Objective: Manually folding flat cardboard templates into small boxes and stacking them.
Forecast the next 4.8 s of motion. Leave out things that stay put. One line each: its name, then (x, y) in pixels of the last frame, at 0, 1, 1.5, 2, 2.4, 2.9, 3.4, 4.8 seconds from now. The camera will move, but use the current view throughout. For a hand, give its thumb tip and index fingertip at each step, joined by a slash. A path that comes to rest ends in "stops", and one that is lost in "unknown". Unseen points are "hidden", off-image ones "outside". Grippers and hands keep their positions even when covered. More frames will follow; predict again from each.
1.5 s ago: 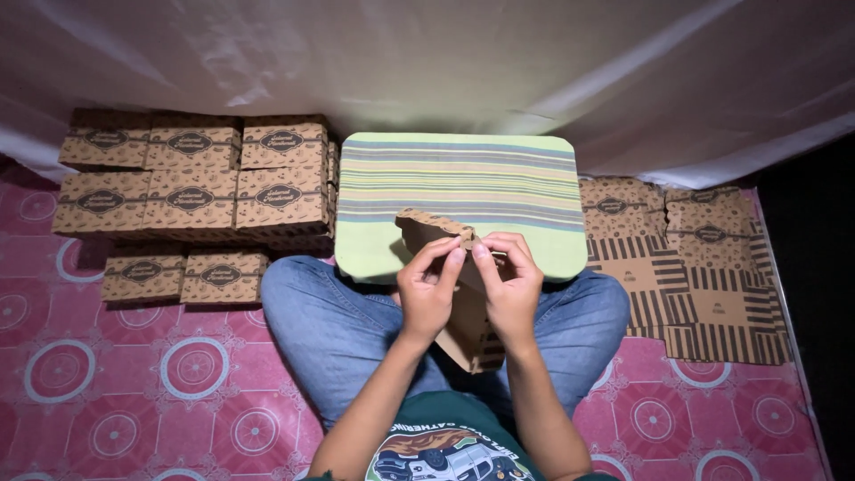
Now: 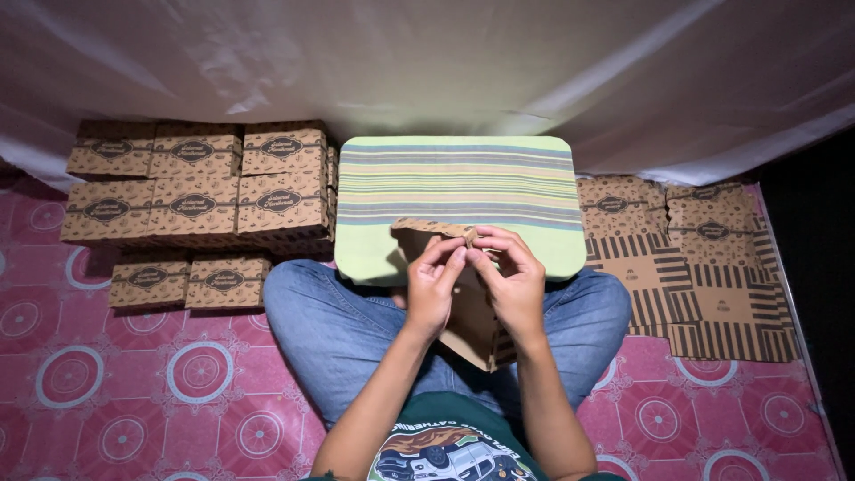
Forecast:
patterned brown cardboard box: (457, 287) (472, 220) (467, 207) (463, 208) (460, 212) (459, 212) (461, 211) (439, 227)
left hand: (470, 251)/(470, 237) (415, 171)/(424, 151) (419, 195)/(424, 173) (422, 241)/(428, 226) (418, 242)/(425, 228) (425, 255)/(425, 236) (433, 216)/(421, 187) (442, 246)/(427, 255)
right hand: (467, 250)/(474, 241) (540, 176)/(537, 151) (522, 193)/(516, 172) (509, 243)/(494, 223) (505, 246)/(495, 225) (496, 250)/(493, 232) (479, 220)/(489, 191) (478, 242)/(497, 216)

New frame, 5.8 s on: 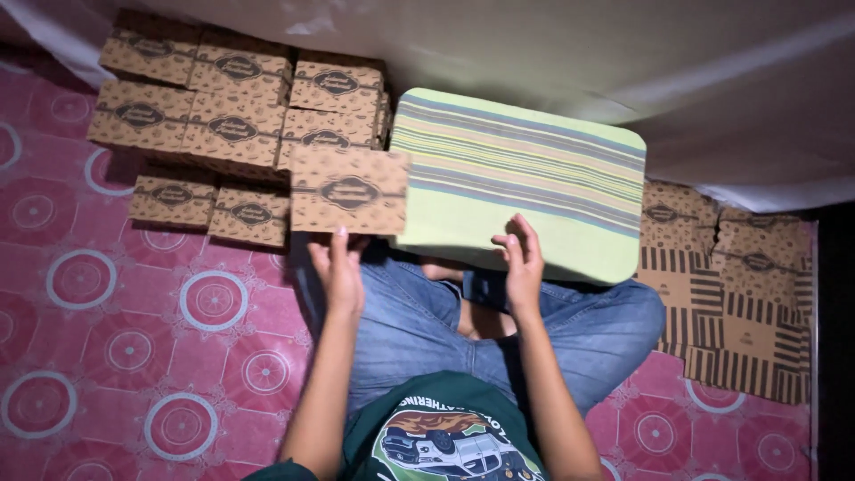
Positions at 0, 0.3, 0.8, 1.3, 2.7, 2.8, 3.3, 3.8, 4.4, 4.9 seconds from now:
patterned brown cardboard box: (349, 192) (293, 172) (151, 54) (128, 41) hidden hidden hidden hidden hidden hidden
striped and patterned cardboard box template: (676, 257) (676, 257) (676, 257) (676, 257) (665, 258) (666, 259) (685, 259) (690, 240) (660, 257) (660, 257)
left hand: (339, 234)/(317, 232) (287, 204)/(250, 223) (131, 78)/(128, 96) (98, 56)/(108, 75) (453, 209)/(451, 194) (452, 211)/(450, 196) (455, 211)/(453, 195) (532, 208)/(537, 192) (512, 203)/(516, 186) (514, 201)/(517, 186)
right hand: (512, 236)/(518, 214) (514, 236)/(512, 221) (514, 237)/(508, 225) (520, 243)/(514, 231) (699, 324)/(724, 344) (705, 326)/(731, 346) (761, 311)/(766, 315) (776, 301)/(806, 287) (687, 221)/(712, 219) (689, 201)/(714, 194)

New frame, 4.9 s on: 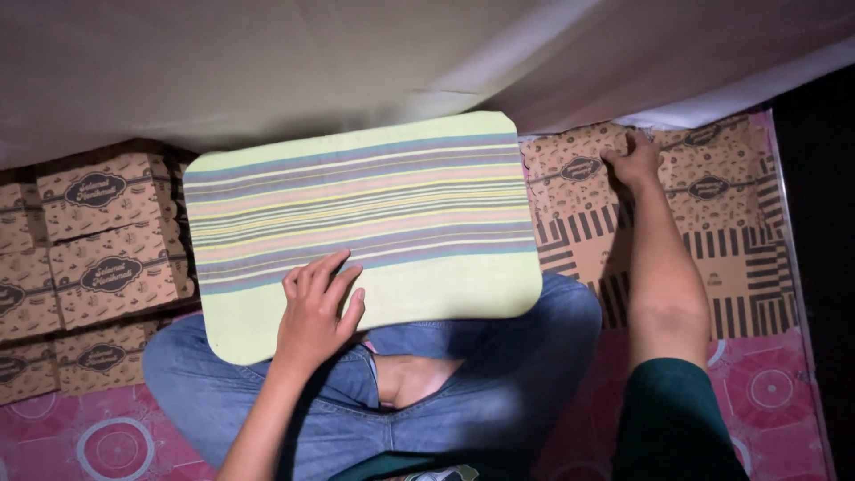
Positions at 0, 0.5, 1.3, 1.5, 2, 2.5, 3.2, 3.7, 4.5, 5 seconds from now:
striped and patterned cardboard box template: (588, 220) (589, 225) (589, 228) (589, 228) (610, 235) (615, 243) (605, 237) (598, 240) (678, 287) (724, 241)
left hand: (362, 290)/(360, 269) (364, 292)/(363, 272) (361, 297)/(360, 276) (362, 297)/(359, 276) (537, 219)/(545, 192) (561, 203)/(572, 184) (568, 204)/(564, 201) (577, 214)/(583, 211) (599, 272)/(605, 258) (646, 286)/(639, 274)
right hand: (601, 153)/(628, 134) (620, 135)/(625, 132) (632, 145)/(639, 138) (636, 143)/(639, 135) (700, 175)/(706, 168) (699, 186)/(710, 180) (695, 191)/(720, 175) (625, 206)/(627, 195) (771, 246)/(775, 226) outside

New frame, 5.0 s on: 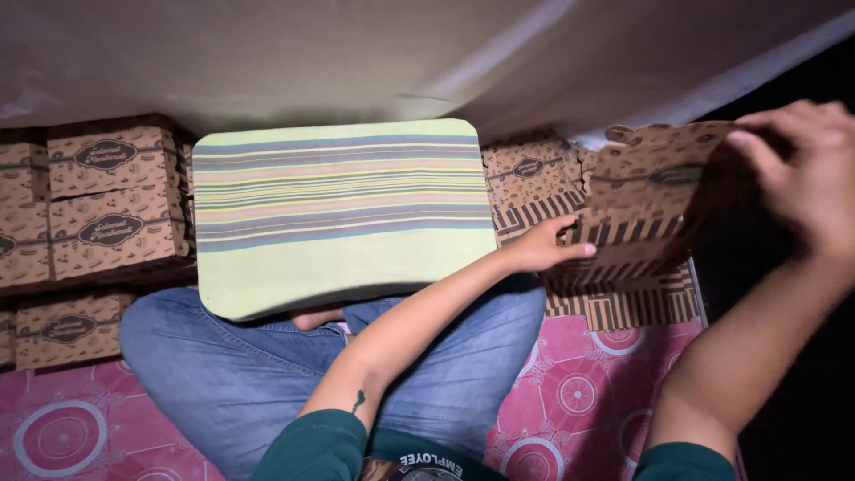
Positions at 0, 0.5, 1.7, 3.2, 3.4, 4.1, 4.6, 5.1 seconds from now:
striped and patterned cardboard box template: (641, 207) (520, 227) (301, 232) (339, 223) (362, 219) (369, 215) (362, 216) (404, 206)
left hand: (586, 248)/(581, 241) (352, 280)/(365, 252) (298, 252)/(292, 222) (265, 243)/(219, 216) (278, 240)/(264, 208) (317, 217)/(267, 182) (269, 232)/(238, 183) (400, 226)/(374, 195)

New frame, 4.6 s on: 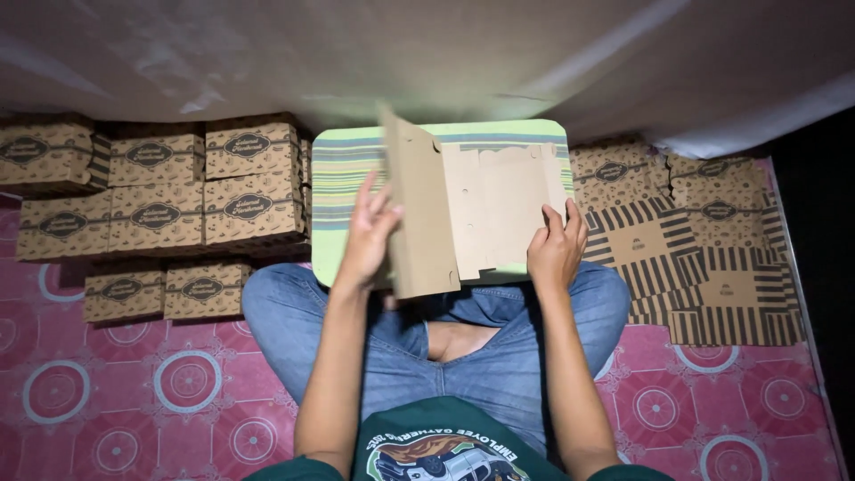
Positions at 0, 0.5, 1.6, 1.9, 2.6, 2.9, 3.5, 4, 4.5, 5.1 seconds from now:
striped and patterned cardboard box template: (470, 210) (505, 205) (502, 204) (462, 208) (466, 197) stops
left hand: (398, 214)/(374, 170) (503, 223)/(476, 194) (475, 295)/(459, 258) (382, 291)/(354, 245) (379, 248)/(371, 237) (404, 251)/(384, 241) (423, 266)/(427, 253) (465, 247)/(452, 247) (463, 250)/(455, 248) (467, 246)/(464, 239)
right hand: (547, 229)/(544, 208) (548, 214)/(566, 201) (515, 251)/(513, 234) (423, 289)/(407, 257) (435, 245)/(439, 221) (411, 254)/(426, 238) (478, 290)/(477, 238) (472, 252)/(481, 209) (521, 265)/(524, 227) (543, 244)/(555, 206)

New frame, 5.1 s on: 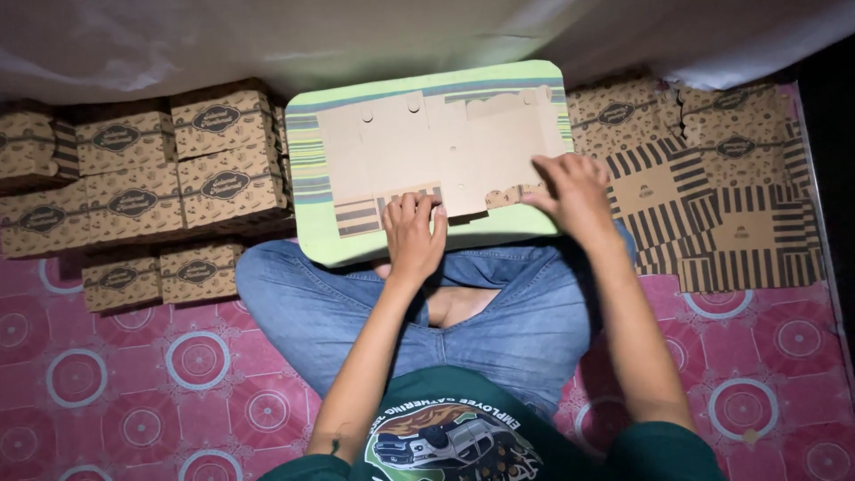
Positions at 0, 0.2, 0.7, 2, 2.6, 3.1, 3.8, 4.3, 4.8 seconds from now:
striped and patterned cardboard box template: (441, 158) (442, 157) (428, 152) (431, 156) (434, 156) (432, 162) (438, 166) (436, 168) (419, 169)
left hand: (441, 212)/(438, 204) (440, 214)/(437, 204) (355, 140)/(332, 91) (349, 173)/(358, 150) (410, 164)/(388, 141) (414, 165)/(413, 132) (414, 166)/(414, 133) (398, 178)/(396, 141) (327, 185)/(295, 156)
right hand: (524, 202)/(534, 160) (552, 196)/(562, 154) (465, 124)/(465, 91) (353, 175)/(353, 141) (431, 138)/(431, 88) (430, 152)/(432, 129) (480, 132)/(486, 112) (525, 147)/(548, 110) (527, 112)/(530, 95)

